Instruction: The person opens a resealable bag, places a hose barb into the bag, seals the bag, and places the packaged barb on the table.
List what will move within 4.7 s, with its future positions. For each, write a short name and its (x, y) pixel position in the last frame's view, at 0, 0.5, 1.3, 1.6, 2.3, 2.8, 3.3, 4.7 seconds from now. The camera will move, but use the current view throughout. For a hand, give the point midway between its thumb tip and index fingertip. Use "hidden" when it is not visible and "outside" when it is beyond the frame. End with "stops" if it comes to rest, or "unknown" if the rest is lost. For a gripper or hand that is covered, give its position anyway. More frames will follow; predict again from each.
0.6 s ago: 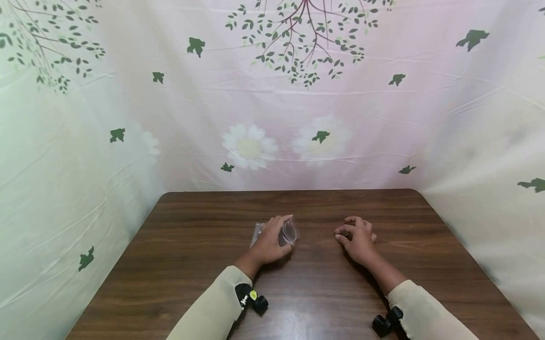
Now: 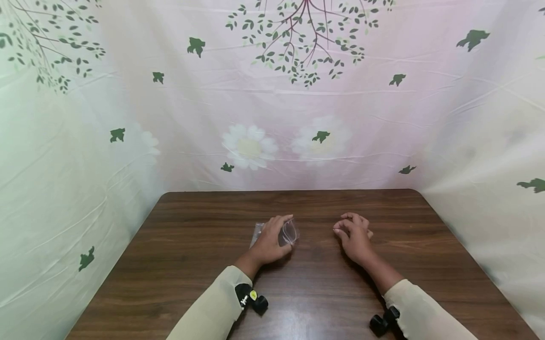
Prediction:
small metal hose barb: (335, 230) (313, 226) hidden hidden hidden hidden hidden hidden
right hand: (341, 233) (318, 230) (310, 230) (326, 229) (343, 232) (346, 233) (342, 230) (311, 229)

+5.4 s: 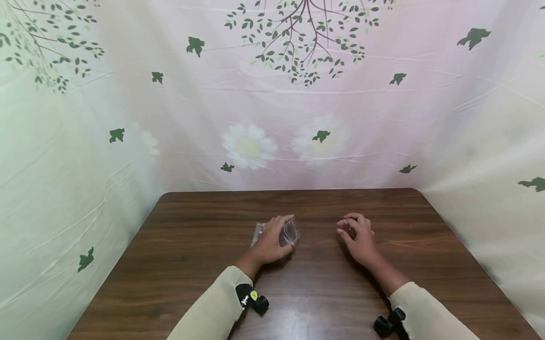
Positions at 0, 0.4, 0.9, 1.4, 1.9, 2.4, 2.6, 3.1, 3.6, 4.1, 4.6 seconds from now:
small metal hose barb: hidden hidden (347, 235) (343, 231) (327, 226) (305, 227) hidden hidden hidden hidden hidden
right hand: (343, 231) (352, 235) (352, 238) (349, 235) (332, 229) (309, 231) (302, 232) (310, 231) (334, 228) (350, 228) (355, 232)

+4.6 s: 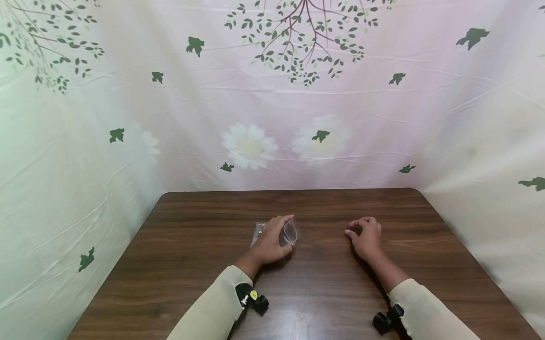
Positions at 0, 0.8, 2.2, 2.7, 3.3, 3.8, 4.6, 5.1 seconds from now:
clear resealable plastic bag: (280, 233) (281, 233) (280, 234) (281, 234) (281, 234) (284, 227) (290, 229) (293, 231)
small metal hose barb: (348, 230) (348, 230) (307, 225) hidden hidden hidden hidden hidden
left hand: (296, 232) (296, 232) (297, 232) (297, 232) (296, 231) (296, 219) (300, 213) (299, 216)
right hand: (354, 232) (355, 233) (312, 228) (300, 230) (301, 228) (307, 223) stops

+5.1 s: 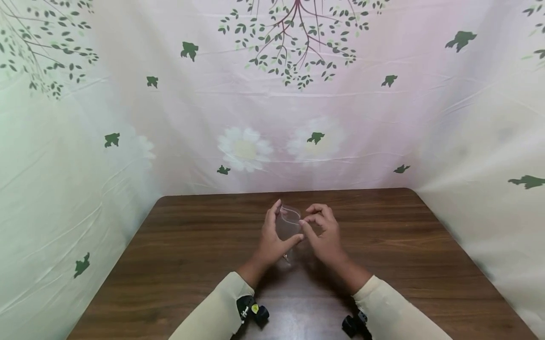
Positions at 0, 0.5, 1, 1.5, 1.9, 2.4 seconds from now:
left hand: (295, 218) (287, 216) (282, 223) (283, 224) (290, 222) (291, 222)
right hand: (306, 225) (314, 222) (315, 225) (319, 224) (315, 224) (312, 224)

